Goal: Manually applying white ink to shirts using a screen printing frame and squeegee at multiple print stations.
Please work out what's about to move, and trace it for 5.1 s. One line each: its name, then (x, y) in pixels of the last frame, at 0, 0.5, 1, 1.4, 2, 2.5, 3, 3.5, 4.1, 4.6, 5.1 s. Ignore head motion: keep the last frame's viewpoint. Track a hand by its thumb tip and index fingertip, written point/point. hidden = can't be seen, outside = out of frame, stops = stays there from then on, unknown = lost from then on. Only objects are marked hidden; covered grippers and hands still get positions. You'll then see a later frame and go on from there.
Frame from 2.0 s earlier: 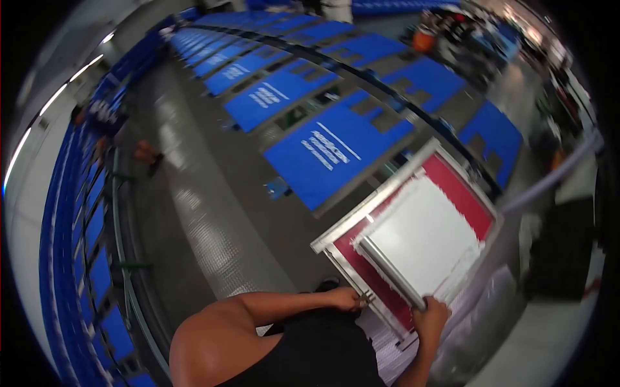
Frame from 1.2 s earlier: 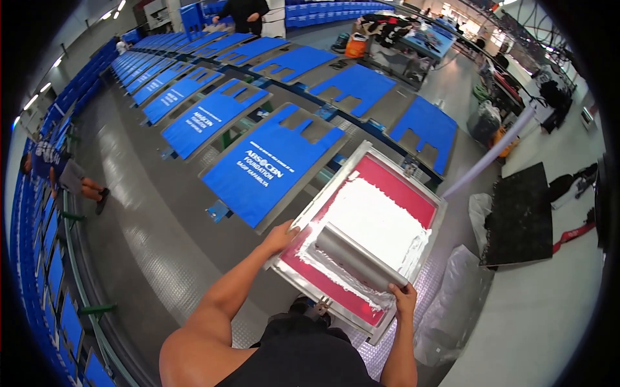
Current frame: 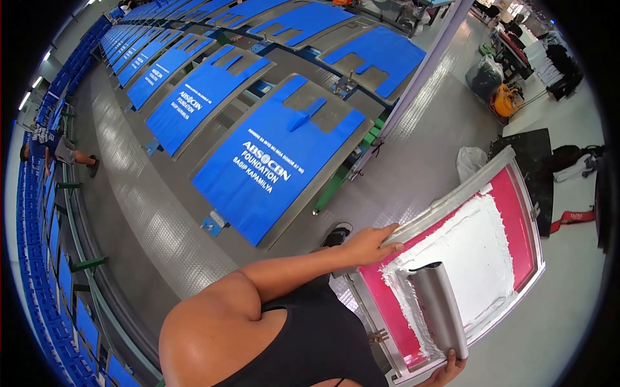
metal screen printing frame with red mesh: (450, 268) (505, 164) (495, 90) (464, 45) (415, 11) (392, 16) (405, 48) stops
metal-handled squeegee: (441, 310) (488, 228) (491, 136) (465, 84) (428, 36) (403, 29) (405, 50) (397, 57) (401, 53) (413, 39) (402, 55)
left hand: (400, 245)/(397, 224) (461, 152)/(452, 139) (456, 93)/(442, 84) (427, 57)/(413, 54) (408, 47)/(396, 47) (416, 65)/(407, 72) (448, 81)/(446, 92) (446, 82)/(445, 92) (445, 82)/(445, 95) (436, 53)/(432, 53) (425, 66)/(421, 67)
right hand: (451, 349)/(460, 343) (504, 268)/(508, 263) (518, 157)/(519, 153) (492, 97)/(492, 93) (444, 33)/(441, 30) (408, 14)/(402, 11) (384, 28)/(378, 30) (376, 33)/(370, 36) (381, 30)/(375, 33) (389, 26)/(389, 30) (379, 40)/(380, 43)

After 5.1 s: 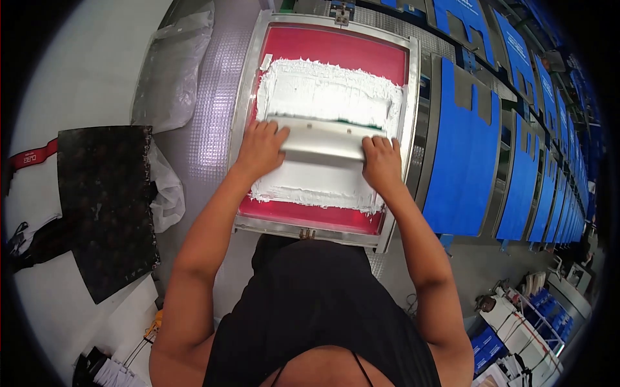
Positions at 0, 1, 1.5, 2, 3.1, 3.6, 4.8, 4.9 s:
metal screen printing frame with red mesh: (325, 124) (325, 124) (325, 124) (325, 124) (321, 131) (320, 128) (408, 145) (422, 147)
metal-handled squeegee: (325, 139) (333, 87) (323, 152) (317, 224) (320, 63) (316, 202) (408, 189) (420, 191)
left hand: (279, 148)/(284, 132) (285, 93)/(289, 84) (275, 151)/(282, 142) (267, 217)/(276, 207) (314, 248)/(312, 253) (314, 242)/(308, 254) (293, 175)/(287, 164) (316, 175)/(308, 164)
right hand: (373, 154)/(368, 146) (381, 109)/(375, 99) (372, 169)/(365, 154) (363, 231)/(357, 218) (370, 74)/(357, 60) (345, 208)/(335, 194) (450, 208)/(451, 198) (462, 212)/(463, 202)

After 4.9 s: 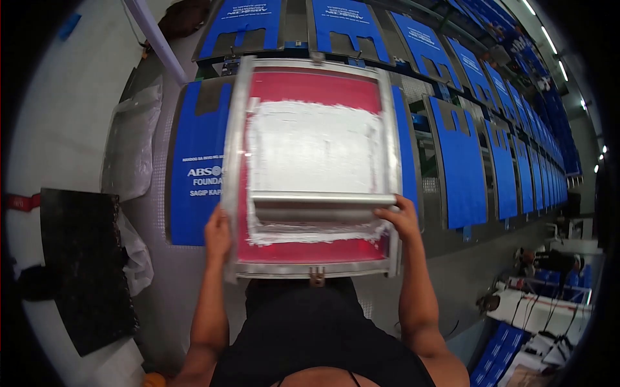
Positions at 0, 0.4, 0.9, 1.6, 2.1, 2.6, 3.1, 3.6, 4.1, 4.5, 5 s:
metal screen printing frame with red mesh: (316, 164) (366, 175) (365, 172) (363, 167) (363, 167) (363, 167) (363, 167) (363, 167) (363, 167) (363, 167) (351, 171)
metal-handled squeegee: (323, 205) (377, 206) (374, 192) (380, 232) (370, 168) (381, 237) (370, 145) (373, 206) (380, 240) (369, 137) (352, 117)
left hand: (224, 212)/(221, 205) (293, 213)/(284, 208) (294, 199)/(284, 194) (358, 244)/(355, 227) (339, 173)/(344, 163) (349, 247)/(351, 237) (336, 148)/(336, 142) (339, 216)/(345, 205) (343, 253)/(350, 240) (341, 140)/(336, 131) (373, 267)/(371, 276)
right hand: (376, 212)/(377, 203) (421, 209)/(421, 200) (418, 198)/(417, 190) (418, 232)/(414, 225) (403, 176)/(400, 169) (414, 240)/(407, 230) (401, 151)/(397, 145) (405, 212)/(401, 206) (411, 241)/(409, 236) (401, 145)/(394, 139) (398, 122)/(383, 114)

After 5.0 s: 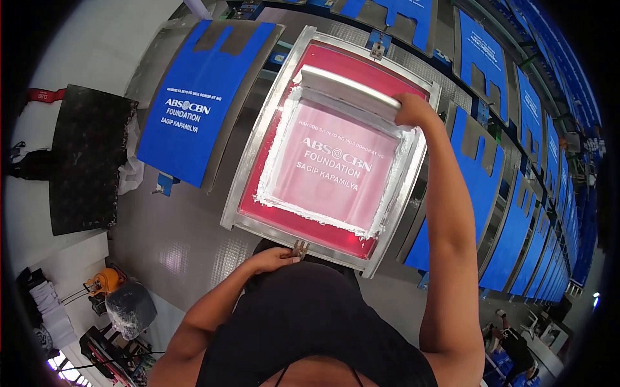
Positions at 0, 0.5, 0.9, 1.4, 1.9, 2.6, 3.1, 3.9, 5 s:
metal screen printing frame with red mesh: (335, 150) (337, 147) (336, 143) (325, 153) (366, 168) (352, 166) stops
metal-handled squeegee: (351, 92) (328, 175) (314, 216) (328, 179) (358, 205) (349, 190) (348, 194) (354, 163) (358, 158)
left hand: (300, 255)/(298, 263) (307, 257)/(298, 268) (304, 247)/(291, 259) (235, 157)/(229, 149) (280, 170)/(279, 160) (274, 162)/(273, 155) (278, 166)/(275, 158) (320, 158)/(328, 150) (325, 152)/(325, 145)
right hand: (402, 116)/(391, 102) (360, 190)/(354, 170) (355, 238)/(358, 221) (376, 207)/(378, 198) (398, 235)/(403, 227) (390, 218)/(394, 211) (386, 219)/(391, 210) (384, 184)/(383, 177) (391, 180)/(389, 171)

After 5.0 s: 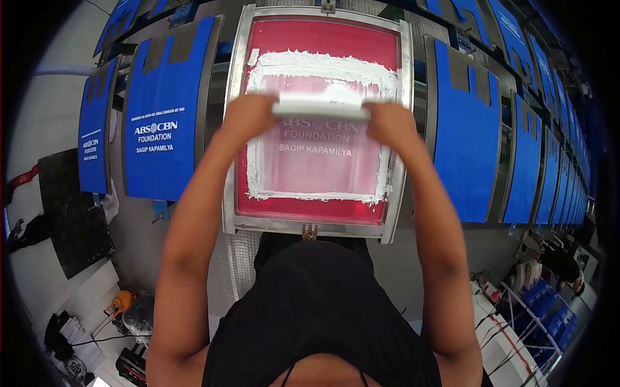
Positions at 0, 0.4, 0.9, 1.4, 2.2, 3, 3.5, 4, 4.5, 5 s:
metal-handled squeegee: (321, 109) (318, 152) (315, 218) (321, 73) (322, 60) (317, 177) (322, 155) (331, 158) (323, 145) (324, 150)
left hand: (276, 118)/(273, 109) (270, 158)/(276, 150) (267, 220)/(275, 210) (282, 82)/(275, 70) (321, 244)/(318, 254) (311, 232)/(301, 241) (220, 166)/(218, 155) (236, 159)/(234, 151) (230, 148)/(226, 142) (234, 152)/(231, 146)
right hand: (374, 124)/(367, 112) (367, 171)/(360, 155) (366, 229)/(356, 215) (375, 85)/(365, 75) (365, 71)/(351, 54) (376, 191)/(381, 179) (380, 170)/(383, 161) (385, 175)/(389, 164) (380, 159)/(383, 148) (377, 163)/(381, 152)

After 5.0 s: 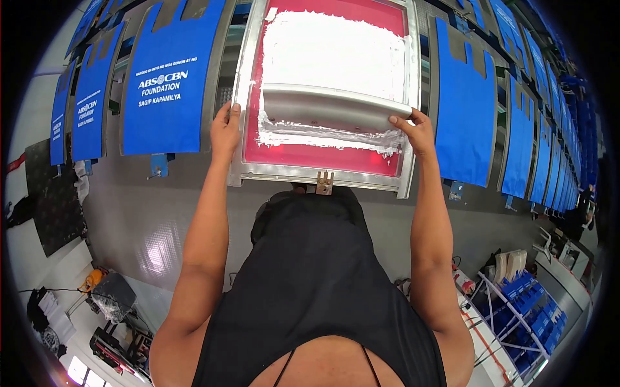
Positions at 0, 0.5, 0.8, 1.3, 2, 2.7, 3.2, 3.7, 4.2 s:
metal-handled squeegee: (335, 106) (333, 110) (331, 148) (336, 50) (332, 164) (334, 159) (334, 65) (335, 47) (333, 17)
left hand: (238, 106)/(234, 103) (237, 106)/(229, 103) (285, 144)/(286, 126) (294, 55)/(300, 40) (289, 174)/(293, 160) (284, 165)/(293, 151) (293, 65)/(290, 56) (299, 49)/(295, 38) (315, 185)/(297, 193)
right hand: (391, 119)/(393, 111) (389, 124)/(392, 115) (386, 166)/(383, 152) (382, 65)/(379, 58) (378, 178)/(376, 170) (380, 170)/(370, 158) (388, 81)/(376, 67) (379, 62)/(376, 56) (389, 27)/(376, 18)

